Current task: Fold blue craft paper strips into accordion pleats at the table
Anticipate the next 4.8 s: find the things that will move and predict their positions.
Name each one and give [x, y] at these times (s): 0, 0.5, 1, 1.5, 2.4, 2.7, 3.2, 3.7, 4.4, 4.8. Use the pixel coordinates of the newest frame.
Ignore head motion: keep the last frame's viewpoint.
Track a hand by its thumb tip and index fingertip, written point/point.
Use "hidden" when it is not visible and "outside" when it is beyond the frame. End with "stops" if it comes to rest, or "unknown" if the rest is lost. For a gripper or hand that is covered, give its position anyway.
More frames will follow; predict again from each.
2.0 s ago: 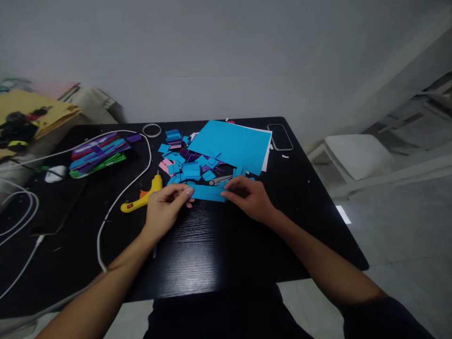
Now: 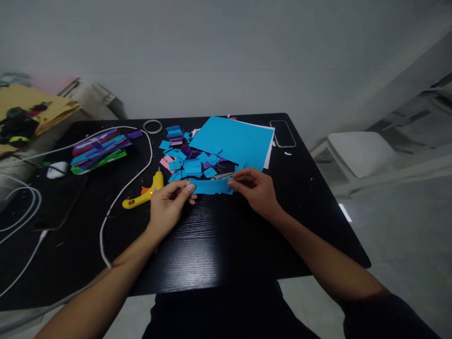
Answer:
blue paper strip: [211, 187] [211, 187] [210, 186] [210, 186] [211, 186] [215, 188] [216, 194] [216, 211] [213, 224] [211, 226]
left hand: [195, 187]/[194, 187] [194, 187]/[194, 186] [193, 185]/[194, 186] [195, 186]/[195, 189] [198, 186]/[198, 188] [204, 192]/[201, 194] [208, 196]/[206, 198] [214, 211]/[209, 214] [212, 206]/[209, 210] [211, 204]/[209, 209]
right hand: [227, 184]/[232, 179] [228, 184]/[232, 180] [225, 186]/[226, 184] [224, 185]/[226, 188] [224, 184]/[229, 186] [228, 180]/[230, 182] [225, 184]/[228, 186] [220, 193]/[223, 194] [214, 203]/[217, 205] [215, 205]/[217, 206]

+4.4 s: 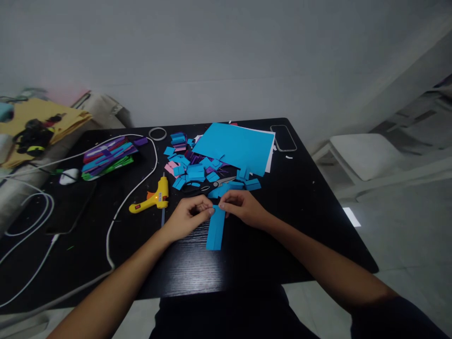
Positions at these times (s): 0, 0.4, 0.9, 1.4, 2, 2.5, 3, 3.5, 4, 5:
left hand: [215, 209]/[213, 213] [214, 208]/[212, 212] [217, 211]/[215, 215] [217, 212]/[215, 216] [209, 204]/[208, 208] [215, 207]/[213, 211] [213, 207]/[212, 211] [214, 207]/[212, 211] [219, 213]/[212, 225] [219, 215]/[209, 229]

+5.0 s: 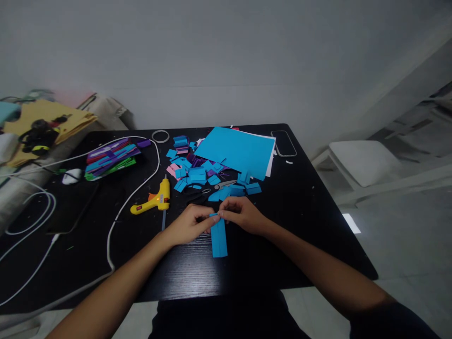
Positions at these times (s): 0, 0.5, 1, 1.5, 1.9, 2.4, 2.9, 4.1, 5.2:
left hand: [220, 218]/[209, 232] [220, 217]/[210, 231] [218, 214]/[208, 231] [216, 213]/[207, 231] [215, 213]/[207, 229] [215, 211]/[210, 225] [215, 211]/[210, 223] [214, 211]/[213, 214] [216, 213]/[214, 217]

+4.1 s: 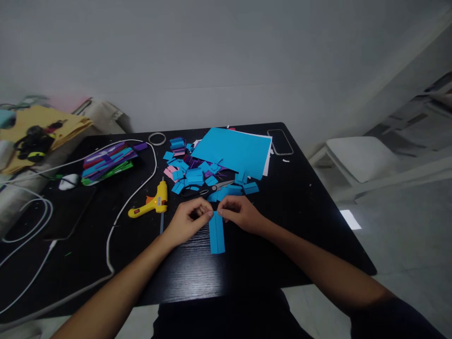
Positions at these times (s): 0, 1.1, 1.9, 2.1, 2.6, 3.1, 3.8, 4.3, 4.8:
blue paper strip: [217, 233] [217, 236] [218, 237] [218, 238] [219, 236] [220, 242] [219, 238] [216, 238] [215, 239]
left hand: [213, 211]/[212, 215] [214, 214]/[213, 218] [215, 215]/[214, 219] [214, 216]/[213, 220] [210, 210]/[210, 211] [217, 220]/[215, 213] [216, 215]/[215, 214] stops
right hand: [217, 213]/[218, 215] [218, 216]/[219, 216] [217, 218]/[219, 218] [217, 218]/[218, 219] [218, 217]/[220, 217] [217, 223]/[219, 222] [217, 217]/[219, 218] [218, 218]/[219, 219] [220, 220]/[221, 219]

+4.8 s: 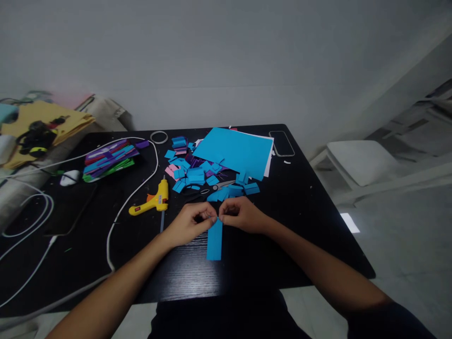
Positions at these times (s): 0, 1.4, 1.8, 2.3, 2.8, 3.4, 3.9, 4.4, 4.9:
blue paper strip: [215, 239] [204, 235] [204, 235] [203, 234] [203, 233] [198, 239] [195, 242] [199, 240] [201, 239]

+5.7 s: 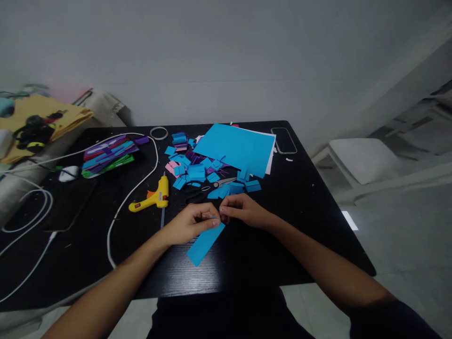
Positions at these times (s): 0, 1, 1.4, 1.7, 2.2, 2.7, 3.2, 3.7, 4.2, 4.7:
blue paper strip: [206, 242] [204, 227] [211, 221] [211, 221] [211, 221] [211, 221] [212, 222] [213, 225] [210, 218] [211, 220]
left hand: [220, 221]/[217, 224] [212, 204]/[208, 209] [205, 203]/[215, 198] [191, 207]/[192, 217] [185, 202]/[186, 200] [175, 207]/[178, 198] [181, 213]/[178, 199] [185, 214]/[179, 200] [208, 206]/[209, 200] [213, 206]/[215, 202]
right hand: [218, 210]/[221, 217] [231, 181]/[242, 201] [232, 182]/[243, 198] [233, 180]/[243, 198] [234, 181]/[243, 197] [218, 208]/[223, 208] [214, 224]/[207, 210] [216, 222]/[208, 211] [220, 208]/[216, 197] [219, 206]/[216, 197]

